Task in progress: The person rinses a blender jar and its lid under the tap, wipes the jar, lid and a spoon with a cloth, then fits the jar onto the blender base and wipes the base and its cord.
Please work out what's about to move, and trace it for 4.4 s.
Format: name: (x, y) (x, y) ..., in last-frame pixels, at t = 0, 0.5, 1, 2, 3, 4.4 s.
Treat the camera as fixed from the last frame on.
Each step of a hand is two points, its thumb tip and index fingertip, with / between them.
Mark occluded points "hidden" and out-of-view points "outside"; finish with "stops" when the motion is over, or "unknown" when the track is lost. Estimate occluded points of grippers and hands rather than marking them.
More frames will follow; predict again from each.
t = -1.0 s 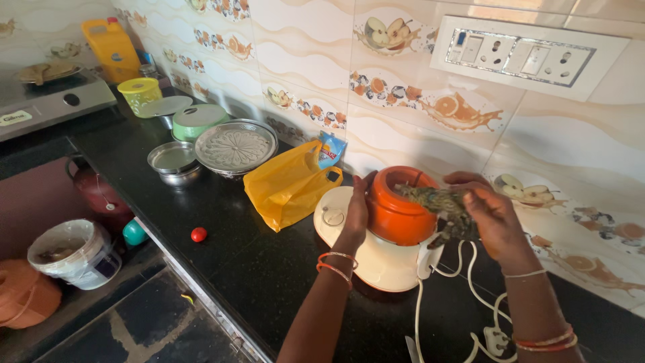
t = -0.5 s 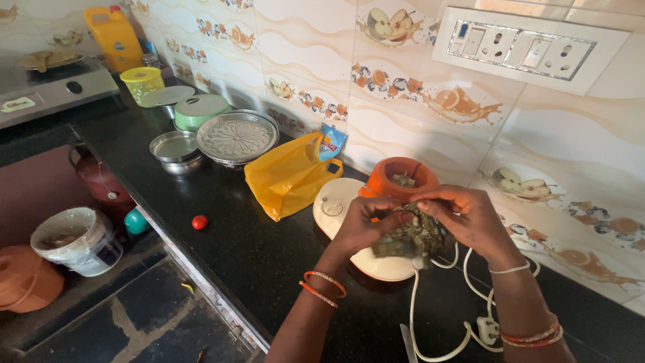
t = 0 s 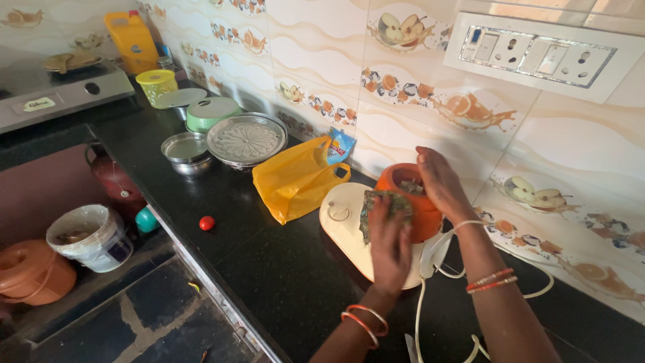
dark green patterned cloth: (385, 210) (387, 235) (409, 220) (372, 219) (368, 255) (361, 231)
orange and cream blender base: (391, 222) (392, 219) (392, 220) (388, 220) (388, 223) (378, 239)
left hand: (404, 226)/(400, 209) (416, 272)/(423, 246) (425, 252)/(438, 229) (357, 198)/(364, 191) (391, 266)/(366, 249) (352, 205)/(356, 200)
right hand: (421, 153)/(418, 148) (419, 158)/(411, 157) (423, 157)/(412, 157) (418, 158)/(412, 157) (383, 182)/(414, 165) (394, 219)/(382, 170)

